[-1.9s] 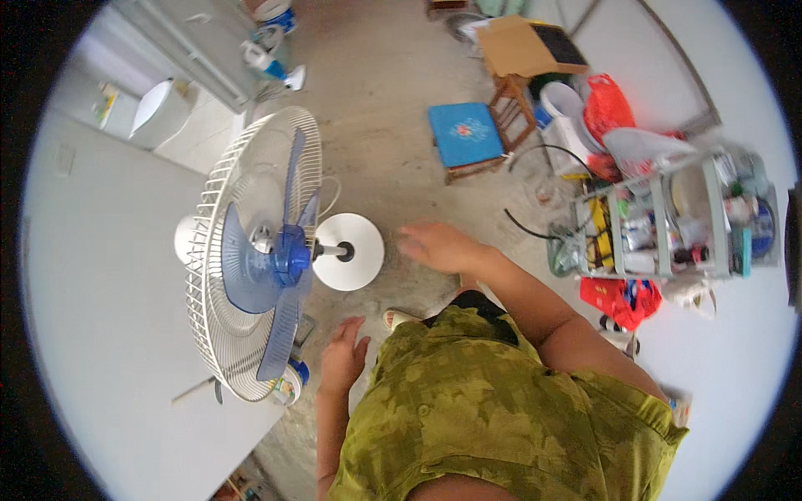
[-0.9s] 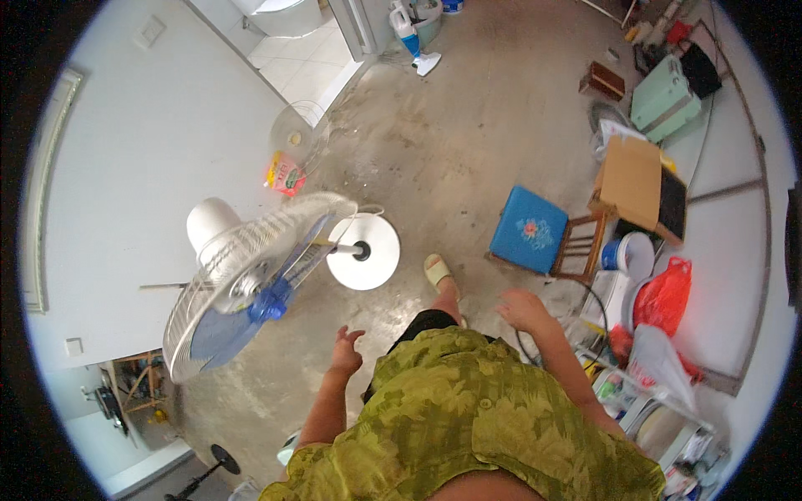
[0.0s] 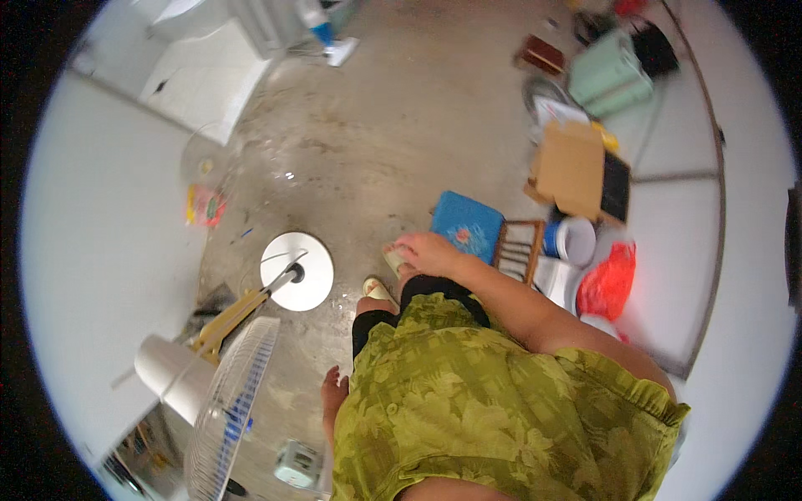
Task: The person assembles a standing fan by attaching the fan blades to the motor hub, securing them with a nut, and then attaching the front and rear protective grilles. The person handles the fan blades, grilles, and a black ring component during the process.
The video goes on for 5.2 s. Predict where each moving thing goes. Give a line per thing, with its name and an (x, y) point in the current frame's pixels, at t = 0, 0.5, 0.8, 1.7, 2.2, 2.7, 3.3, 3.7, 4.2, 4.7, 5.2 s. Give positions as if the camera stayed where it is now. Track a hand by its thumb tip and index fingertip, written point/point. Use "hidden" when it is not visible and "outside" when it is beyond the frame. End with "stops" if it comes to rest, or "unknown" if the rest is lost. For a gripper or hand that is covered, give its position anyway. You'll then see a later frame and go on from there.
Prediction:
black plastic fan rim ring: (547, 334) (547, 334) (547, 334) (548, 319) (554, 331) (632, 358) (674, 339) (694, 326) (673, 279) (591, 348) (531, 394)
left hand: (343, 376)/(335, 366) (313, 355)/(311, 347) (338, 345)/(334, 335) (329, 393)/(323, 390) (362, 384)/(353, 379) (394, 378)/(388, 368) (411, 377)/(399, 360) (412, 384)/(404, 365) (425, 385)/(426, 375) (439, 405)/(424, 394) (433, 439)/(415, 431)
right hand: (406, 259)/(403, 247) (470, 373)/(474, 374) (466, 390)/(467, 391) (537, 328)/(553, 325) (542, 341)/(546, 338) (621, 363)/(616, 364) (669, 357)/(650, 341) (682, 369)/(658, 345) (676, 330)/(641, 301) (659, 283)/(612, 258) (615, 280)/(566, 272)

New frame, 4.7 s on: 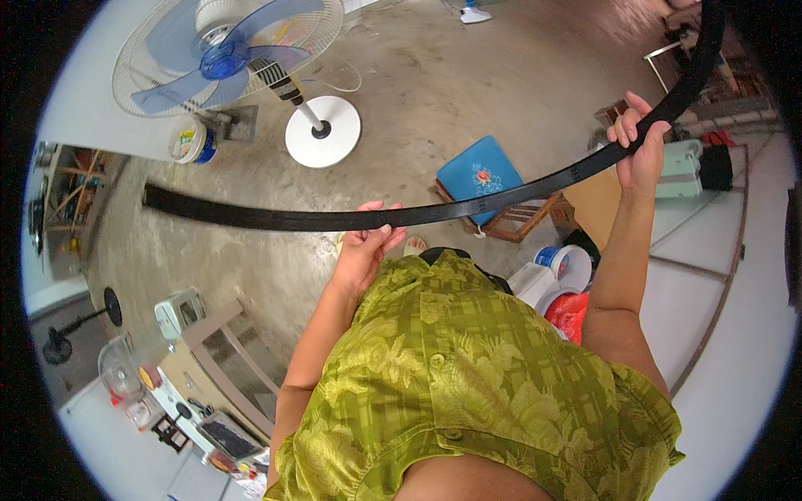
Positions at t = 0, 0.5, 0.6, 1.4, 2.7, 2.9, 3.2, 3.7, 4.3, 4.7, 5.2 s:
black plastic fan rim ring: (601, 160) (524, 179) (501, 193) (429, 267) (262, 162) (234, 129) (195, 121) (133, 82) (121, 35) (148, 36) (162, 36)
left hand: (386, 226)/(380, 205) (350, 262)/(338, 241) (342, 270)/(329, 249) (266, 279)/(253, 252) (193, 259)/(202, 257) (188, 260)/(203, 259) (196, 265)/(211, 267) (190, 241)/(181, 233) (140, 154)/(134, 145) (148, 142)/(144, 126) (158, 128)/(150, 113)
right hand: (668, 125)/(627, 95) (628, 100)/(587, 79) (617, 98)/(576, 80) (582, 96)/(573, 76) (492, 115)/(485, 86) (498, 83)/(490, 56) (495, 51)/(480, 15) outside outside outside outside

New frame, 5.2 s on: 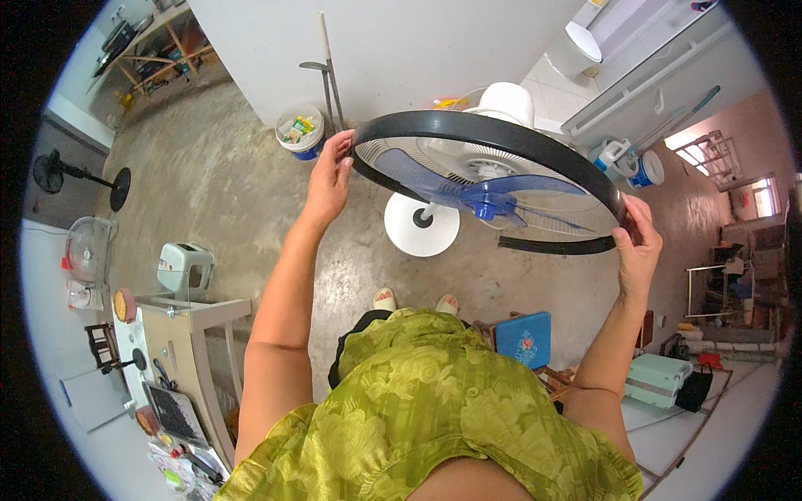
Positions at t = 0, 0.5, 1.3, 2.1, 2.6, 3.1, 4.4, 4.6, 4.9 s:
black plastic fan rim ring: (489, 130) (488, 119) (483, 124) (540, 289) (577, 355) (532, 380) (545, 355) (545, 353) (550, 347)
left hand: (347, 160)/(350, 134) (353, 156)/(355, 130) (329, 150)/(328, 125) (430, 271)/(439, 243) (545, 303)/(558, 294) (550, 331)/(560, 329) (484, 292)/(483, 284) (493, 275)/(490, 267) (507, 253)/(503, 242)
right hand: (613, 228)/(622, 199) (615, 221)/(623, 194) (613, 223)/(621, 195) (643, 350)/(648, 334) (590, 434)/(599, 427) (542, 436)/(551, 433) (532, 404)/(538, 404) (533, 407)/(541, 407) (520, 428)/(525, 428)

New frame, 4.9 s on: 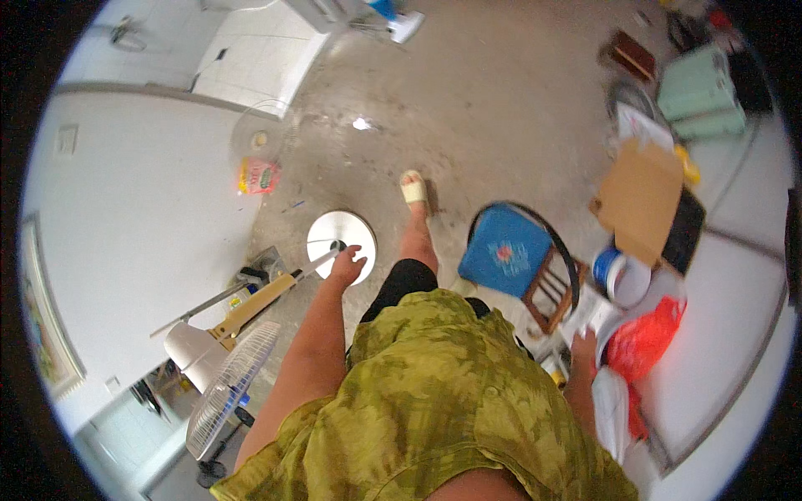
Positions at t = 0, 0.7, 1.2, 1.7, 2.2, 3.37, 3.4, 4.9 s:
white front fan grille with yellow badge: (259, 140) (259, 140) (259, 140) (259, 140) (266, 147) (254, 92) (247, 94) (252, 317)
left hand: (365, 260)/(357, 248) (330, 179)/(329, 177) (307, 188)/(309, 193) (260, 142)/(266, 142) (257, 154)/(263, 151) (269, 119)/(272, 126) (267, 122)/(271, 128) (384, 420)/(378, 447)
right hand: (575, 334)/(584, 325) (488, 74)/(488, 72) (407, 22)/(410, 23) (391, 25)/(398, 27) (406, 49)/(415, 50) (264, 24)/(262, 37) (259, 23)/(256, 36) (169, 176)/(183, 194)

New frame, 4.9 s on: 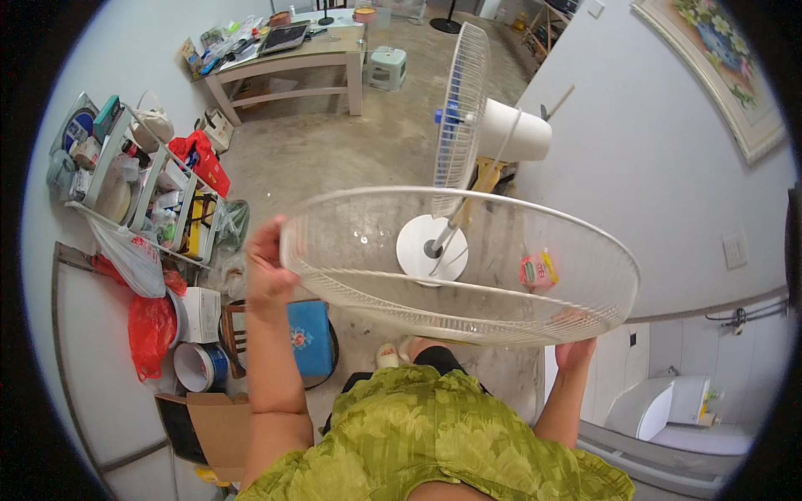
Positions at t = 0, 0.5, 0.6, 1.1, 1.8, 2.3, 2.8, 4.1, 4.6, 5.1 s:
white front fan grille with yellow badge: (457, 276) (266, 190) (250, 167) (312, 50) (419, 54) (427, 88) (419, 113) (449, 124) (448, 126) (443, 118)
left hand: (292, 274)/(281, 218) (152, 129)/(162, 110) (144, 117)/(155, 101) (236, 30)/(252, 27) outside/(440, 0) (451, 15)/(471, 22) (434, 33)/(469, 37) (457, 44)/(489, 62) (462, 48)/(486, 60) (452, 46)/(484, 50)
right hand: (597, 323)/(578, 312) (456, 212)/(436, 220) (431, 182)/(411, 196) (394, 83)/(377, 86) (422, 185)/(440, 174) (378, 220)/(407, 225) (374, 249)/(401, 259) (417, 253)/(443, 262) (424, 246)/(444, 245) (422, 249)/(444, 247)

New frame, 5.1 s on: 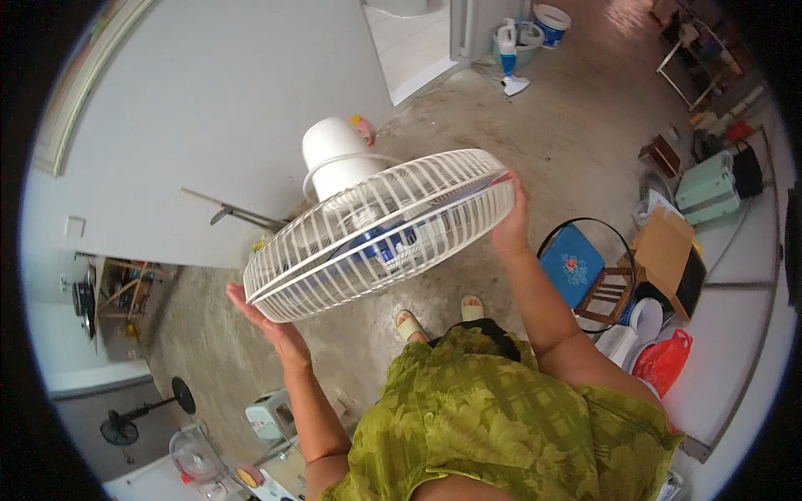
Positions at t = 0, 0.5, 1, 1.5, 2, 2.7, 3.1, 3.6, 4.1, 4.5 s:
white front fan grille with yellow badge: (383, 253) (383, 252) (380, 244) (383, 248) (380, 251) (388, 243) (382, 250) (380, 250) (389, 260) (411, 276)
left hand: (268, 321)/(229, 289) (262, 324)/(239, 283) (266, 315)/(248, 280) (276, 308)/(253, 280) (270, 311)/(244, 281) (266, 320)/(230, 288) (254, 318)/(236, 288) (268, 303)/(246, 284) (269, 303)/(271, 270) (275, 295)/(287, 272)
right hand: (516, 178)/(493, 167) (521, 172)/(499, 161) (519, 168)/(499, 160) (522, 167)/(506, 153) (523, 169)/(507, 156) (505, 174)/(491, 179) (512, 180)/(496, 173) (526, 174)/(501, 161) (539, 180)/(512, 166) (541, 186)/(516, 170)

